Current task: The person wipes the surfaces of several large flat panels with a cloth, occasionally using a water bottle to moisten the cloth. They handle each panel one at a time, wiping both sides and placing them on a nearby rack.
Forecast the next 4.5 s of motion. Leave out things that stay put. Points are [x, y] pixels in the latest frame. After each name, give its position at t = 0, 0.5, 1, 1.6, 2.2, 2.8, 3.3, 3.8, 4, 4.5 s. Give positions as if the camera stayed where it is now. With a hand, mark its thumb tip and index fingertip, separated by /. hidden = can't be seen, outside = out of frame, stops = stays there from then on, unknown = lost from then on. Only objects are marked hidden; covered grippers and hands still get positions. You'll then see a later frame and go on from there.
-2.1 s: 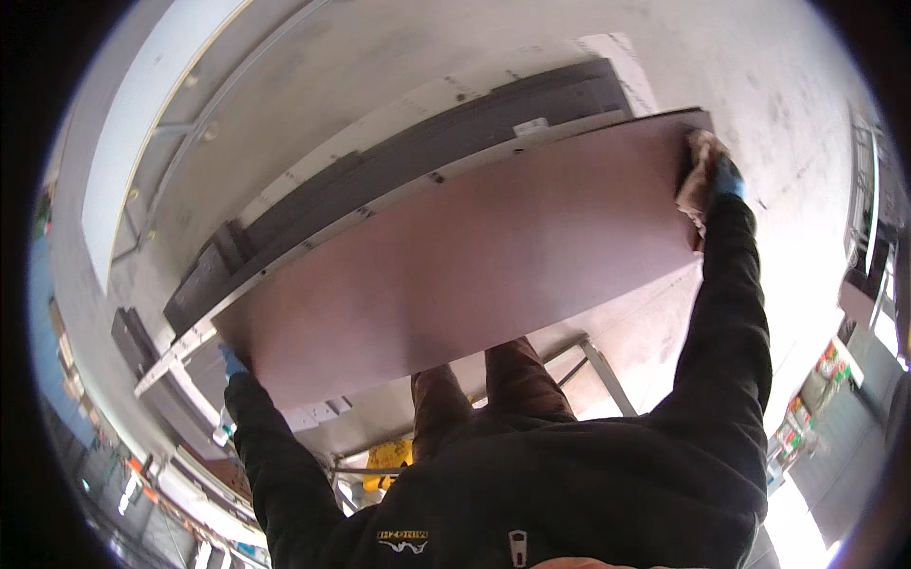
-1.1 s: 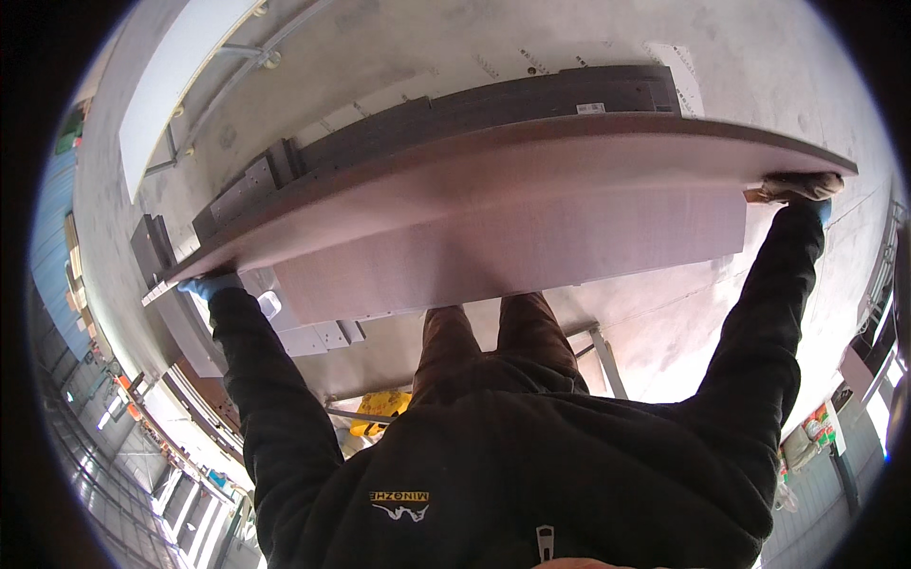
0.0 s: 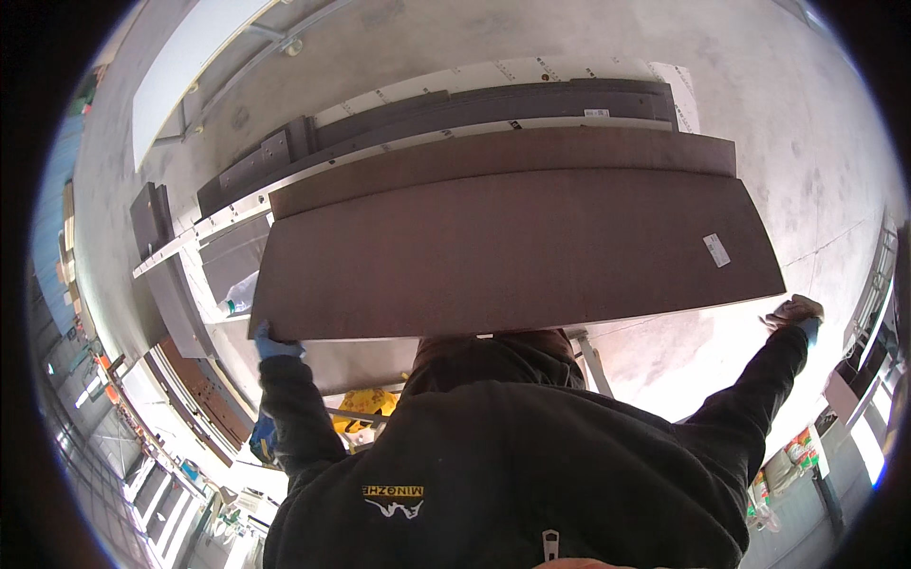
brown wood-grain panel: [505, 253] [493, 252] [476, 252] [421, 244] [404, 245] [399, 248] [491, 253] [503, 262] [502, 261] [525, 252]
beige wiping cloth: [793, 312] [582, 224] [611, 214] [313, 219] [322, 277] [348, 276] [370, 216] [731, 194] [740, 184] [571, 225]
left hand: [261, 317]/[270, 306] [315, 314]/[331, 303] [329, 313]/[345, 303] [337, 315]/[357, 296] [355, 323]/[342, 300] [332, 325]/[348, 296] [330, 313]/[347, 297] [305, 319]/[321, 315] [301, 322]/[317, 319] [301, 310]/[316, 307]
right hand: [778, 254]/[789, 260] [557, 252]/[578, 217] [570, 186]/[592, 167] [291, 257]/[280, 240] [324, 326]/[309, 317] [353, 318]/[333, 314] [339, 257]/[328, 230] [717, 170]/[723, 165] [731, 177]/[740, 173] [536, 247]/[541, 220]

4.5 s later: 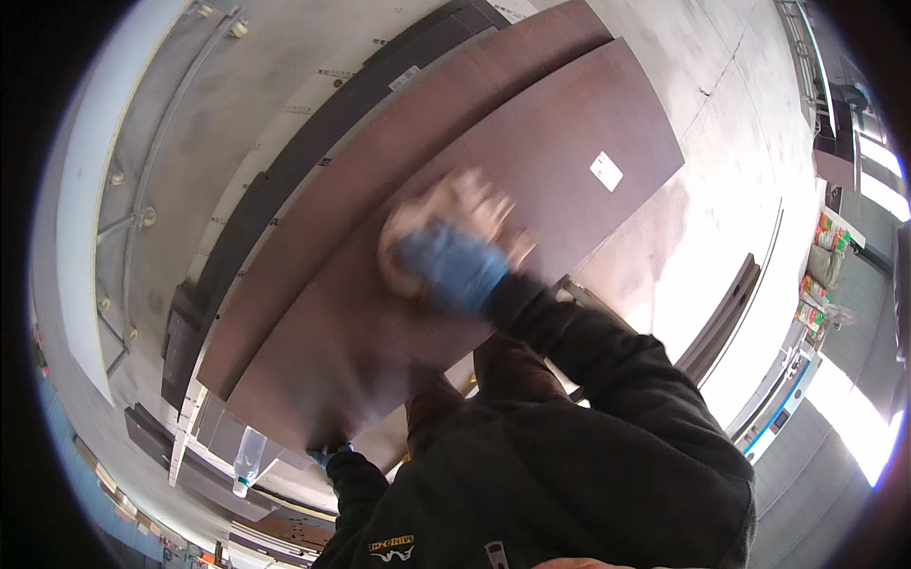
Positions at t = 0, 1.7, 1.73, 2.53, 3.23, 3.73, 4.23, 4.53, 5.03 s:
brown wood-grain panel: [455, 249] [371, 334] [376, 327] [409, 283] [417, 259] [436, 245] [441, 253] [431, 259] [431, 257]
beige wiping cloth: [453, 220] [285, 420] [289, 426] [546, 233] [378, 363] [656, 150] [680, 101] [462, 62] [438, 110]
left hand: [300, 440]/[311, 426] [335, 457]/[331, 418] [338, 456]/[335, 415] [310, 439]/[323, 415] [297, 438]/[308, 413] [290, 431]/[299, 415] [294, 438]/[305, 420] [299, 443]/[314, 420] [327, 408]/[338, 384]
right hand: [433, 270]/[416, 240] [314, 449]/[289, 444] [318, 458]/[294, 457] [517, 264]/[518, 231] [376, 422]/[355, 412] [634, 145]/[643, 126] [674, 90]/[683, 95] [460, 75]/[474, 56] [627, 165]/[663, 161]

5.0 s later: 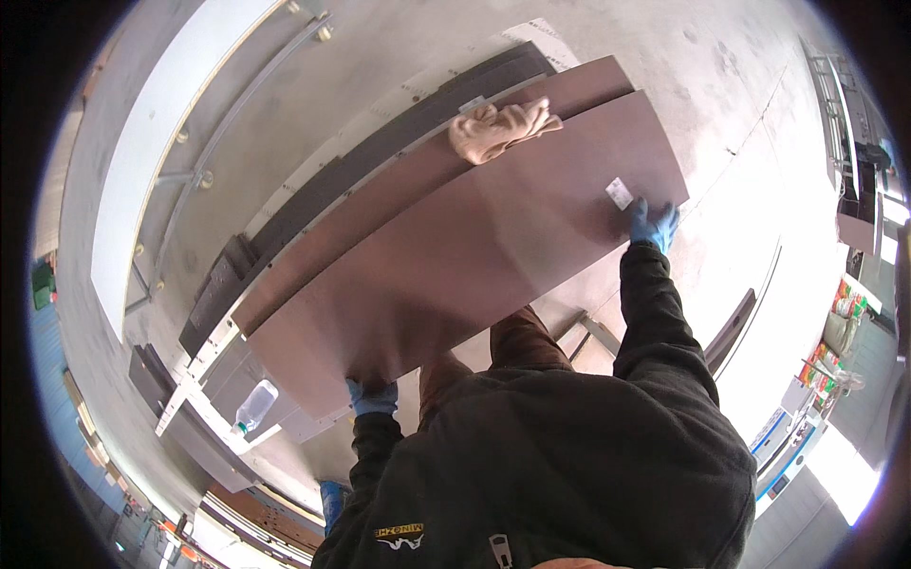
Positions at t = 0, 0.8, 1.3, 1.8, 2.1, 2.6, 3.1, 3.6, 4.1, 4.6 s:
brown wood-grain panel: [470, 249] [551, 223] [733, 161] [753, 94] [742, 36] outside outside outside outside outside
left hand: [346, 373]/[361, 356] [300, 431]/[305, 417] [500, 410]/[491, 388] [658, 170]/[613, 173] [696, 54]/[664, 64] [636, 2]/[622, 19] outside outside outside [171, 30]/[177, 34]
right hand: [640, 197]/[671, 196] [720, 133]/[708, 134] [778, 118]/[765, 113] [782, 99]/[770, 96] [771, 51]/[760, 51] outside outside outside outside outside

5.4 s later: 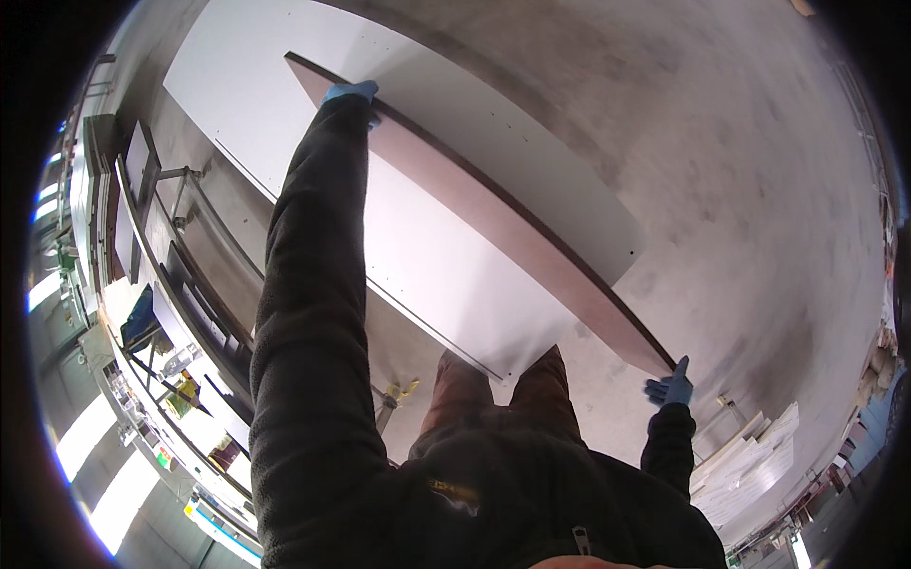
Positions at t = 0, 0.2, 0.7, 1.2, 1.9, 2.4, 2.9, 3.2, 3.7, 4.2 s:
brown wood-grain panel: [491, 213] [509, 202] [513, 210] [512, 184] [497, 150] [400, 242] [400, 242] hidden hidden hidden
beige wiping cloth: [329, 501] [329, 501] [329, 501] [329, 501] [329, 501] [329, 501] [329, 501] [329, 500] [223, 422] [290, 477]
brown wood-grain panel: [206, 398] [206, 398] [206, 398] [206, 398] [206, 398] [206, 398] [206, 398] [206, 398] [305, 449] [324, 465]
left hand: [376, 84]/[367, 103] [394, 70]/[384, 90] [415, 84]/[387, 86] [441, 183]/[404, 179] [437, 377]/[413, 376] [388, 447]/[383, 451] [389, 502]/[400, 506] [372, 505]/[373, 516] [370, 498]/[377, 508] [405, 515]/[408, 511]
right hand: [687, 354]/[663, 375] [706, 360]/[693, 363] [668, 323]/[656, 336] [645, 292]/[635, 301] [634, 266]/[651, 277] [442, 339]/[433, 315] [311, 495]/[301, 498] [342, 502]/[339, 510] [233, 432]/[227, 430] [300, 484]/[295, 485]

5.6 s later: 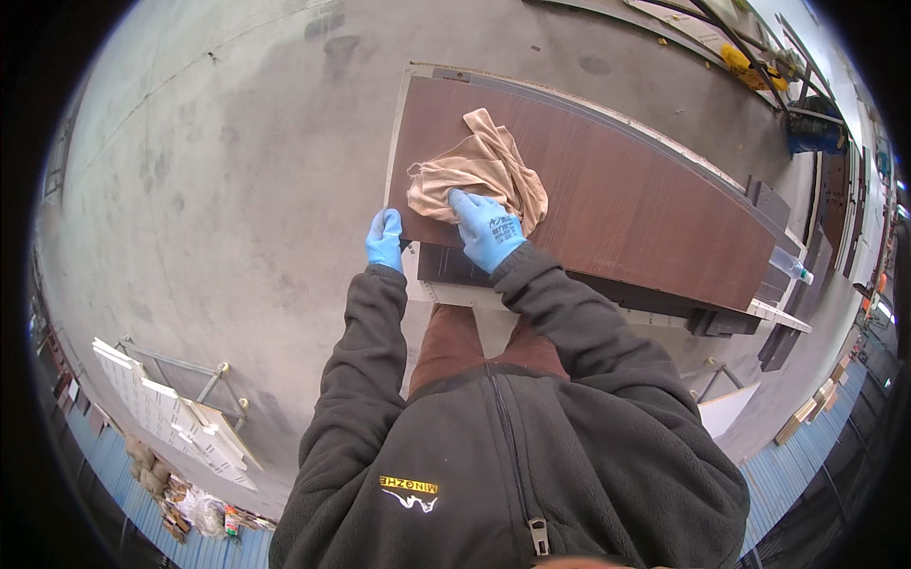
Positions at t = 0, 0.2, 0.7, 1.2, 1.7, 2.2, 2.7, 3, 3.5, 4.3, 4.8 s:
beige wiping cloth: [477, 174] [473, 159] [487, 162] [507, 129] [575, 94] [441, 56] [564, 151] [375, 174] [553, 192] [601, 177] [769, 249]
brown wood-grain panel: [591, 192] [589, 188] [587, 185] [590, 184] [587, 182] [585, 175] [578, 180] [571, 185] [608, 206] [647, 219] [642, 218]
left hand: [393, 213]/[392, 207] [396, 212]/[394, 206] [396, 212]/[395, 206] [397, 211]/[395, 206] [397, 210]/[398, 206] [399, 213]/[402, 209] [343, 214]/[409, 201] [338, 223]/[371, 199] [373, 208]/[380, 202] [350, 187]/[348, 190] [343, 188]/[339, 193]
right hand: [467, 221]/[453, 195] [504, 176]/[500, 154] [511, 169]/[527, 143] [487, 214]/[482, 175] [531, 130]/[550, 95] [416, 107]/[407, 80] [529, 201]/[535, 168] [370, 240]/[355, 222] [546, 238]/[549, 214] [591, 198]/[598, 168] [764, 235]/[769, 234]

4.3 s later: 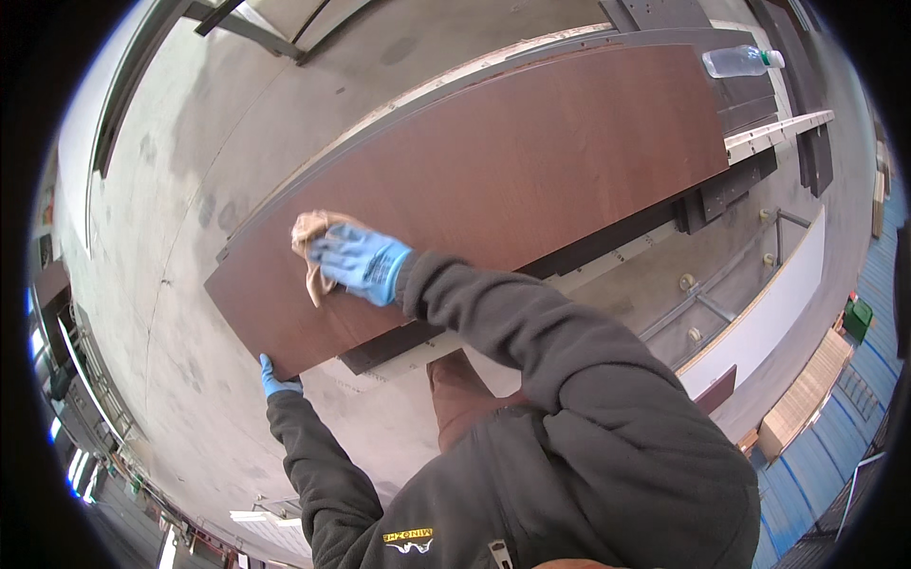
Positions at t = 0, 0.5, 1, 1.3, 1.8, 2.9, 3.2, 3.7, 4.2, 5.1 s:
beige wiping cloth: [322, 246] [693, 63] [670, 47] [532, 70] [666, 75] [662, 72] [665, 67] [342, 204] [523, 85] [733, 147]
brown wood-grain panel: [477, 185] [474, 197] [477, 196] [477, 205] [476, 206] [478, 201] [474, 201] [478, 182] [456, 202] [509, 177]
right hand: [338, 267]/[309, 245] [667, 53]/[674, 48] [643, 42]/[649, 33] [547, 96]/[540, 76] [623, 71]/[645, 47] [612, 67]/[640, 46] [625, 61]/[652, 44] [361, 239]/[349, 220] [486, 117]/[499, 80] [724, 144]/[727, 136]

